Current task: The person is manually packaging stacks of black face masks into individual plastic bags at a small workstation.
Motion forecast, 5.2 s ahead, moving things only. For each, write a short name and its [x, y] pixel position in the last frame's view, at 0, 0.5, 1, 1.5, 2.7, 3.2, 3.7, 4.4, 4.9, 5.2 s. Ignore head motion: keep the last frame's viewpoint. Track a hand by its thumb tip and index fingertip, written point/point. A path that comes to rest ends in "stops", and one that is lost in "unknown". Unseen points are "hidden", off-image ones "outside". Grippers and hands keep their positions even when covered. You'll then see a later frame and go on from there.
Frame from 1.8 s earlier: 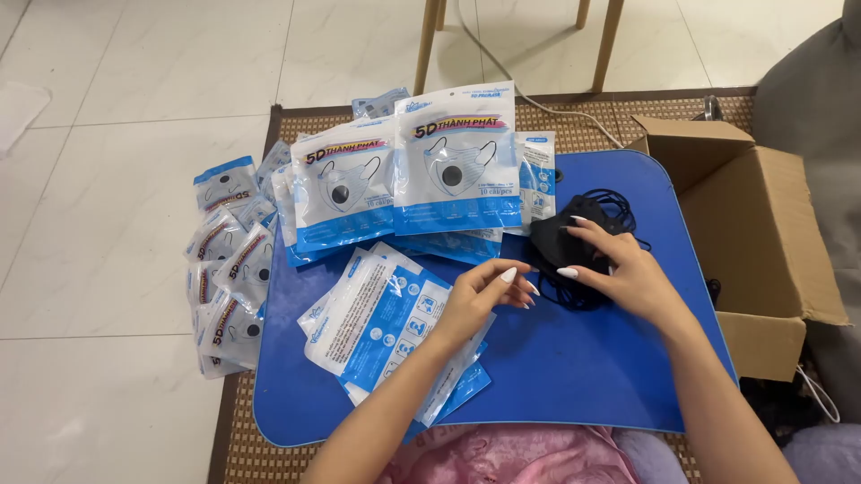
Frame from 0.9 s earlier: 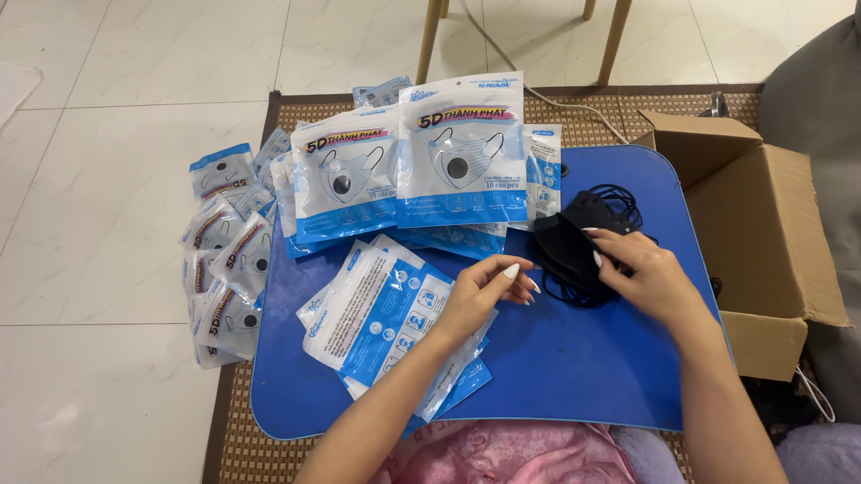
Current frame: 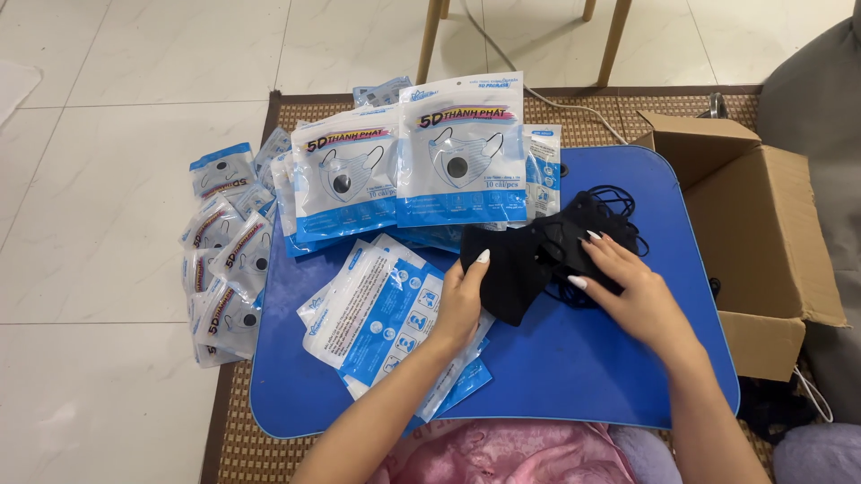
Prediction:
stack of black face masks: [504, 272] [506, 272] [508, 274] [507, 274] [499, 271] [501, 271] [502, 277] [515, 267] [488, 259] [493, 262]
black face mask: hidden hidden hidden hidden [582, 245] [590, 258] [521, 250] hidden hidden hidden
left hand: [484, 251]/[498, 259] [486, 252]/[499, 263] [488, 253]/[502, 264] [487, 260]/[504, 260] [471, 259]/[481, 271] [475, 255]/[489, 264] [472, 260]/[511, 247] [492, 266]/[521, 242] [456, 258]/[477, 242] [465, 256]/[485, 243]
right hand: [579, 282]/[585, 244] [584, 275]/[581, 249] [586, 258]/[583, 246] [609, 254]/[597, 243] [571, 275]/[587, 245] [612, 246]/[611, 246] [548, 289]/[538, 274] [533, 288]/[538, 306] [567, 300]/[586, 246] [586, 298]/[586, 254]

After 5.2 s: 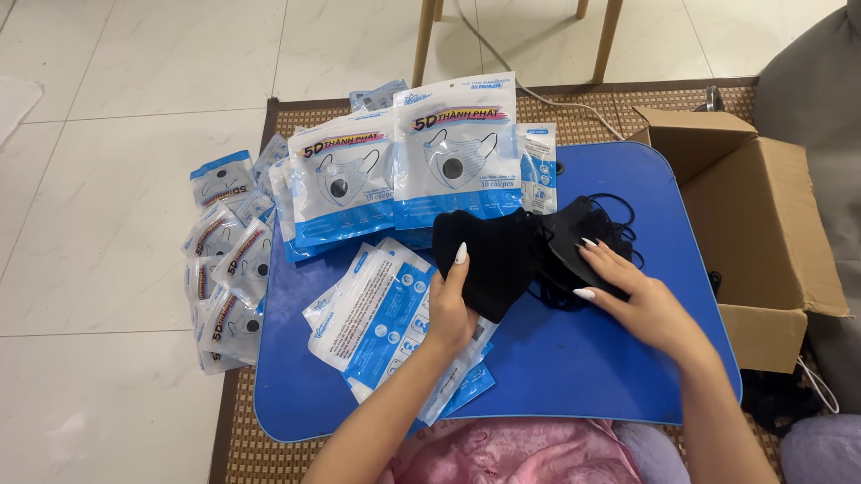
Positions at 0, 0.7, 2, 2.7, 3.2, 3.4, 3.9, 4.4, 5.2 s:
black face mask: hidden hidden [574, 249] [531, 244] hidden hidden hidden hidden hidden
black face mask: hidden hidden hidden hidden [579, 242] [581, 243] [655, 209] [531, 252] hidden
left hand: [461, 256]/[481, 242] [467, 257]/[490, 247] [468, 253]/[481, 241] [479, 258]/[497, 253] [461, 251]/[475, 242] [463, 251]/[477, 241] [468, 255]/[480, 244] [476, 258]/[496, 254] [451, 251]/[470, 242]
right hand: [585, 294]/[583, 249] [578, 289]/[576, 255] [567, 301]/[584, 251] [549, 290]/[542, 259] [581, 283]/[584, 248] [594, 286]/[587, 255] [689, 242]/[687, 250] [542, 298]/[529, 277] [569, 307]/[578, 258]

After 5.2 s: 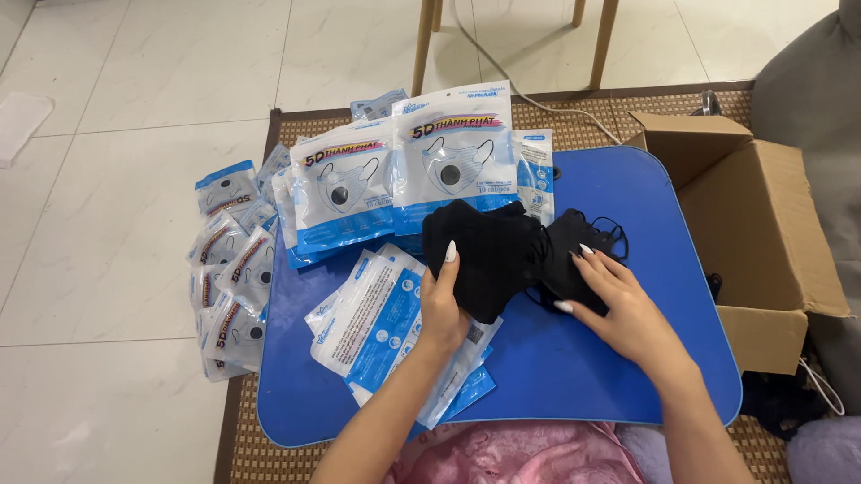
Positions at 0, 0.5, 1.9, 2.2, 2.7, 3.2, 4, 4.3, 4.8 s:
stack of black face masks: [484, 258] [486, 258] [491, 263] [492, 262] [492, 263] [491, 262] [492, 275] [502, 275] [502, 265]
black face mask: hidden hidden [582, 246] [582, 246] [585, 249] [645, 218] [521, 244] [511, 239] hidden
black face mask: hidden hidden hidden hidden hidden hidden hidden [584, 263] [636, 210]
left hand: [450, 254]/[468, 245] [452, 254]/[470, 244] [460, 257]/[478, 249] [462, 254]/[478, 249] [464, 254]/[480, 250] [466, 257]/[479, 246] [473, 260]/[490, 256] [463, 256]/[501, 251] [481, 261]/[499, 252]
right hand: [567, 308]/[576, 259] [606, 283]/[597, 270] [576, 296]/[573, 259] [582, 294]/[578, 259] [585, 295]/[583, 261] [687, 242]/[687, 241] [542, 288]/[552, 285] [507, 290]/[506, 293] [670, 267]/[678, 264]

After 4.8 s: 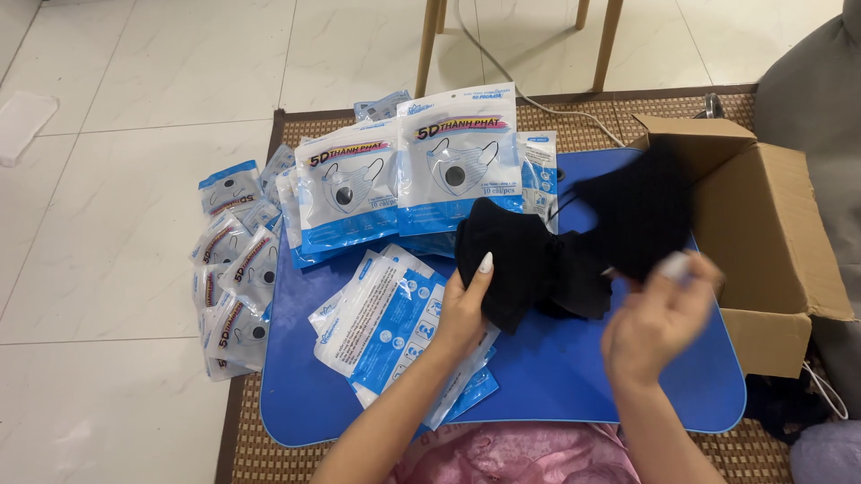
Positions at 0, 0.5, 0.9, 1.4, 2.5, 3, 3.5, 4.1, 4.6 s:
stack of black face masks: [506, 266] [496, 262] [468, 247] [476, 251] [489, 259] [490, 256] [493, 254] [513, 282] [529, 289]
black face mask: [640, 212] [496, 239] hidden hidden hidden hidden hidden hidden hidden
black face mask: hidden [573, 266] [573, 266] [690, 210] hidden hidden hidden hidden hidden
black face mask: hidden hidden hidden [573, 273] [573, 273] [661, 216] hidden hidden hidden
left hand: [485, 262]/[502, 252] [480, 265]/[490, 259] [448, 258]/[454, 237] [459, 259]/[473, 244] [457, 258]/[479, 247] [461, 258]/[474, 242] [465, 255]/[476, 242] [458, 260]/[450, 222] [462, 269]/[488, 235]
right hand: [674, 269]/[682, 266] [530, 297]/[515, 280] [572, 309]/[574, 270] [730, 246]/[730, 222] [568, 317]/[577, 266] [697, 244]/[698, 231] [541, 293]/[568, 240] [539, 320]/[541, 275] [541, 318]/[550, 266]

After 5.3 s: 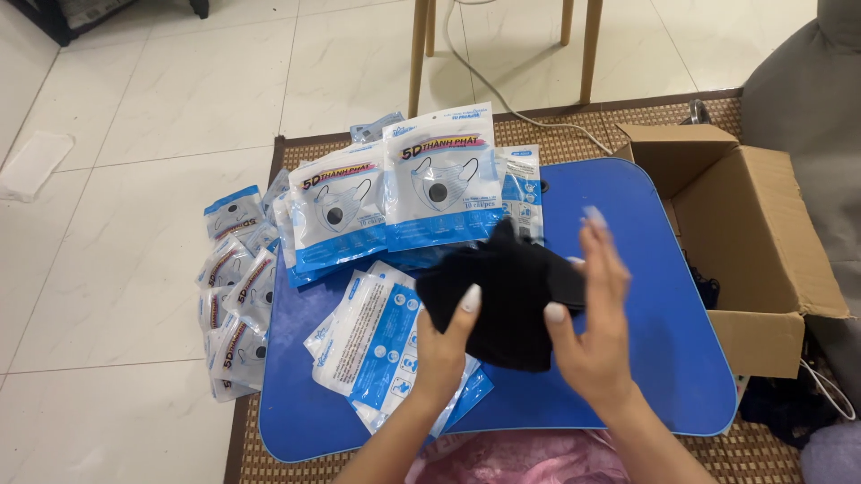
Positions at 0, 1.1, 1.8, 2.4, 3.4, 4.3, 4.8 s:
stack of black face masks: [495, 302] [568, 277] [591, 274] [589, 276] [474, 354] [473, 369] hidden
blue and white plastic mask bag: [390, 347] [397, 342] [354, 348] [391, 381] [372, 352] [384, 345] [425, 346]
left hand: [473, 301]/[478, 290] [369, 360]/[328, 335] [311, 364]/[307, 341] [390, 320]/[412, 264] [440, 382]/[423, 340] [432, 366]/[428, 347] [467, 385]/[463, 360]
right hand: [546, 297]/[584, 230] [565, 295]/[561, 260] [586, 290]/[585, 258] [583, 291]/[585, 259] [486, 351]/[459, 331] [476, 375]/[454, 329] [475, 384]/[456, 377]

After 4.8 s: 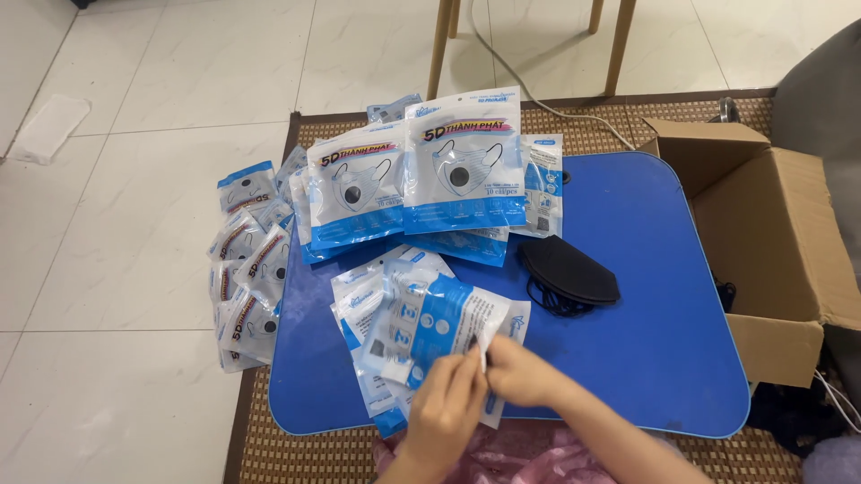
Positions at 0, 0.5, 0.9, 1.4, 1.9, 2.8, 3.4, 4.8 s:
blue and white plastic mask bag: [437, 333] [436, 327] [408, 317] [369, 187] [368, 178] stops
left hand: [479, 375]/[477, 350] [518, 455]/[481, 361] [401, 346]/[424, 316] [349, 176]/[317, 167] [317, 180]/[302, 166] [264, 287]/[244, 254] [256, 293]/[246, 264] unknown
right hand: [486, 375]/[466, 366] [486, 368]/[470, 358] [493, 351]/[470, 315] [630, 283]/[621, 255] [719, 246]/[717, 224] [656, 219]/[675, 228] [683, 231]/[693, 234] [632, 230]/[656, 221]

